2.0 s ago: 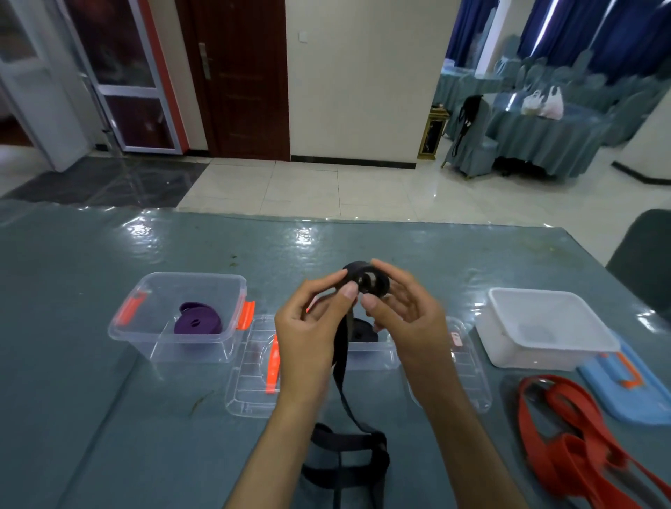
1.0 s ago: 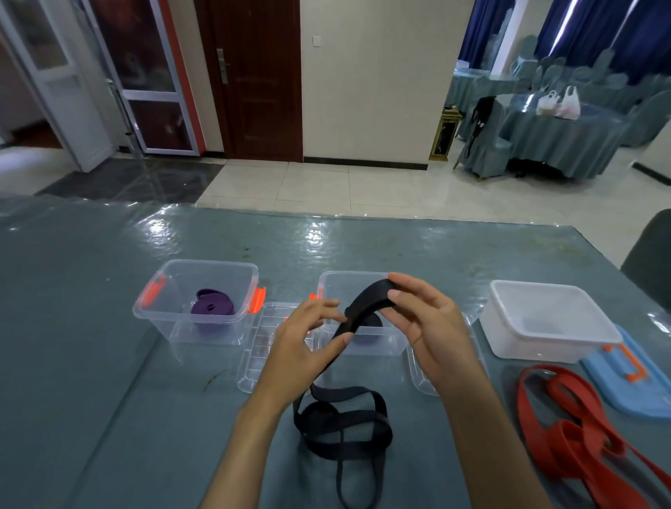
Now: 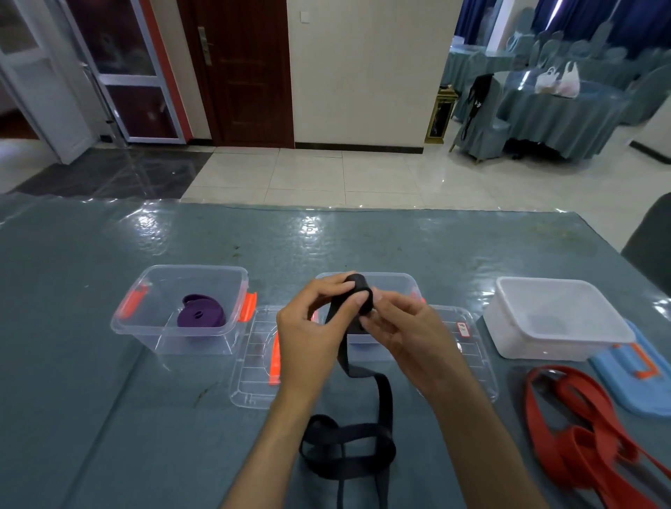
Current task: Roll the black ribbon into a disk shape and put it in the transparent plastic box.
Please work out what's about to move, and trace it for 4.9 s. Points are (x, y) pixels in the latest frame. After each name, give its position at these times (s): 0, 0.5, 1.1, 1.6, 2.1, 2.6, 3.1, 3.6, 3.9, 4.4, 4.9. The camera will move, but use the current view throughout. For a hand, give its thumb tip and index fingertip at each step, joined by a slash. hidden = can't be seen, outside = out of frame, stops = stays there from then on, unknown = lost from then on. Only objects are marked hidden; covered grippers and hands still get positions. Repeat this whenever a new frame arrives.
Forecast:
black ribbon: (354, 373) (350, 394) (357, 441) (361, 448) (375, 448) (375, 419) (355, 372) (354, 357) (363, 357) (354, 365) (362, 364)
left hand: (358, 294)/(349, 283) (362, 311)/(364, 285) (374, 324)/(366, 284) (378, 347)/(382, 313) (394, 355)/(382, 330) (376, 336)/(373, 316) (377, 298)/(362, 276) (364, 282)/(356, 267) (366, 283)/(363, 259) (359, 284)/(359, 259) (360, 284)/(358, 258)
right hand: (375, 294)/(359, 292) (385, 295)/(370, 294) (398, 331)/(395, 306) (394, 354)/(404, 319) (419, 326)/(405, 321) (396, 323)/(395, 299) (393, 289)/(391, 271) (378, 292)/(380, 277) (380, 296)/(384, 277) (386, 284)/(385, 267) (388, 280)/(379, 259)

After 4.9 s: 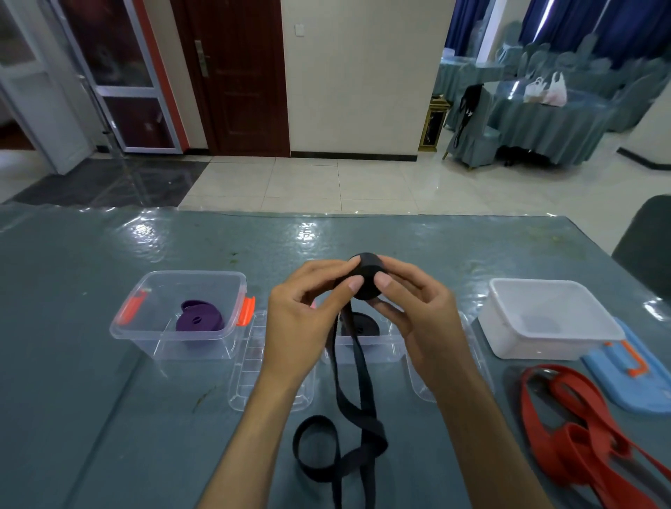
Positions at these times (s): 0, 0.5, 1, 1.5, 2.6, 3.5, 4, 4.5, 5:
black ribbon: (359, 357) (349, 354) (349, 348) (348, 351) (336, 316) (333, 313) (339, 299) (346, 294) (346, 289)
left hand: (356, 281)/(354, 257) (354, 280)/(350, 258) (353, 278)/(348, 250) (352, 278)/(351, 255) (357, 267)/(343, 253) (348, 266)/(343, 243) (346, 268)/(343, 240) (347, 275)/(345, 250) (339, 282)/(331, 258)
right hand: (382, 276)/(374, 257) (378, 283)/(382, 270) (371, 288)/(379, 273) (371, 288)/(378, 288) (390, 270)/(395, 268) (365, 287)/(381, 269) (366, 283)/(382, 256) (381, 277)/(383, 263) (366, 283)/(379, 268)

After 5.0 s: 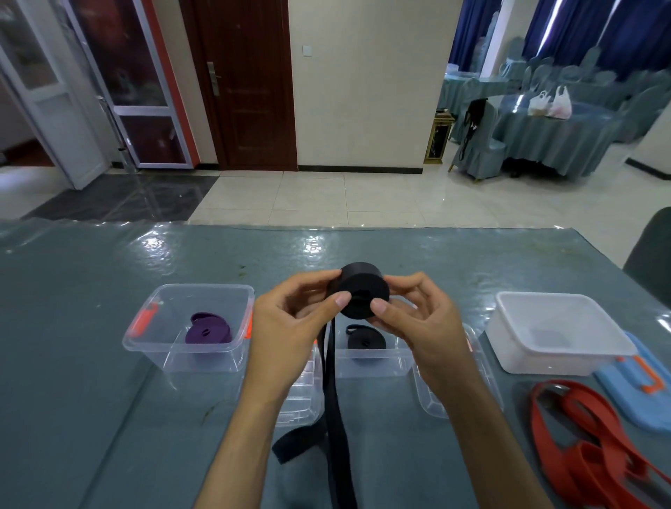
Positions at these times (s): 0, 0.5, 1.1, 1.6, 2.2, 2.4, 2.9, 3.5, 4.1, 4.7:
black ribbon: (352, 304) (357, 297) (355, 297) (375, 296) (363, 300) (363, 299) (360, 299) (361, 298) (353, 301) (350, 298)
left hand: (345, 297)/(338, 274) (341, 284)/(336, 263) (345, 292)/(337, 259) (360, 298)/(354, 272) (351, 291)/(333, 283) (346, 297)/(339, 278) (343, 296)/(331, 265) (336, 286)/(333, 260) (339, 281)/(332, 264) (335, 289)/(326, 272)
right hand: (372, 298)/(384, 284) (368, 297)/(380, 259) (365, 297)/(382, 249) (392, 291)/(409, 273) (381, 306)/(398, 270) (380, 306)/(402, 266) (384, 299)/(394, 283) (378, 301)/(388, 277) (370, 295)/(389, 299) (373, 287)/(384, 266)

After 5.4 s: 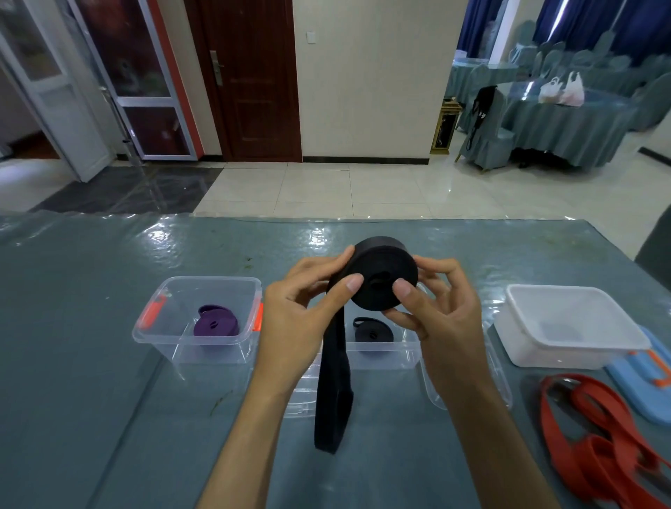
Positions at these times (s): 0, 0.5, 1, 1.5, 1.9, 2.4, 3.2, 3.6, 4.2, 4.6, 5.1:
black ribbon: (376, 282) (381, 286) (384, 292) (378, 296) (378, 292) (379, 292) (380, 286) (389, 290) (380, 295) (377, 292) (361, 296)
left hand: (355, 278)/(350, 248) (360, 284)/(356, 255) (360, 282)/(352, 266) (362, 286)/(351, 266) (361, 283)/(350, 253) (358, 281)/(351, 261) (365, 282)/(348, 264) (370, 286)/(362, 254) (362, 288)/(355, 263) (354, 283)/(341, 269) (341, 283)/(335, 259)
right hand: (397, 280)/(408, 264) (412, 278)/(420, 268) (411, 291)/(426, 267) (403, 296)/(420, 290) (401, 291)/(412, 276) (396, 296)/(419, 285) (404, 290)/(419, 259) (422, 279)/(425, 261) (404, 299)/(420, 286) (399, 295)/(421, 278) (379, 314)/(399, 295)

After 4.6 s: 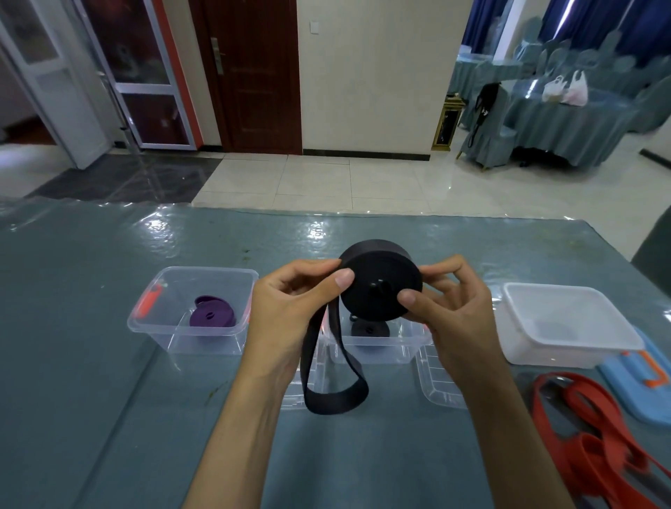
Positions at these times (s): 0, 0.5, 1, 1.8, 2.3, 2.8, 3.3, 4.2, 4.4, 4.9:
black ribbon: (375, 285) (359, 289) (357, 307) (380, 280) (366, 291) (376, 289) (362, 306) (369, 304) (371, 306) (376, 307)
left hand: (352, 276)/(340, 261) (339, 276)/(334, 252) (344, 293)/(339, 270) (351, 290)/(338, 274) (337, 282)/(329, 269) (344, 282)/(343, 265) (344, 279)/(333, 279) (346, 307)/(334, 302) (350, 305)/(341, 300) (363, 302)/(353, 297)
right hand: (398, 289)/(420, 273) (377, 307)/(397, 289) (381, 304)/(396, 265) (408, 282)/(421, 275) (392, 293)/(408, 295) (402, 267)/(401, 247) (378, 303)/(388, 278) (387, 307)/(394, 308) (390, 308)/(398, 300) (391, 313)/(397, 308)

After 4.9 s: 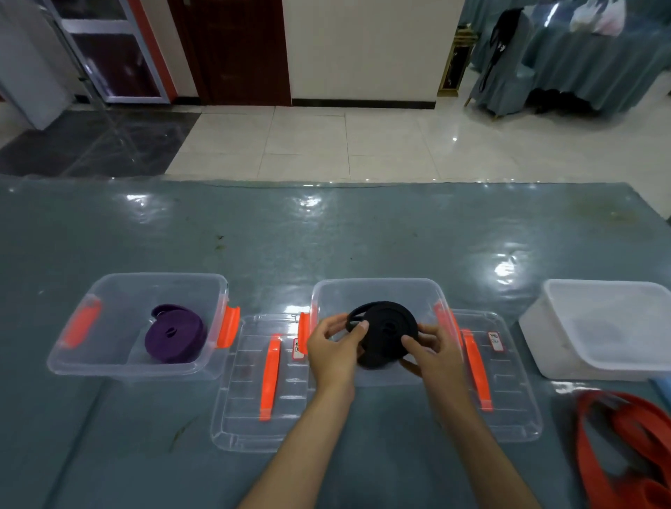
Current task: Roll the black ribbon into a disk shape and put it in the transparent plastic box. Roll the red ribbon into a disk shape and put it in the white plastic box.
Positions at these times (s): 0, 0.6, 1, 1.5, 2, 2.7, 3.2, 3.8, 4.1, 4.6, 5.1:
red ribbon: (627, 451) (627, 451) (627, 451) (627, 451) (627, 451) (603, 456) (538, 459) (539, 443) (549, 444) (587, 456) (579, 458)
left hand: (365, 325)/(352, 318) (360, 324)/(351, 317) (359, 326)/(350, 321) (359, 330)/(361, 324) (372, 446)/(373, 439) outside outside outside outside outside outside
right hand: (403, 338)/(410, 330) (383, 339)/(386, 337) (380, 344)/(387, 347) (428, 340)/(426, 329) (518, 497)/(507, 476) outside outside outside outside outside outside

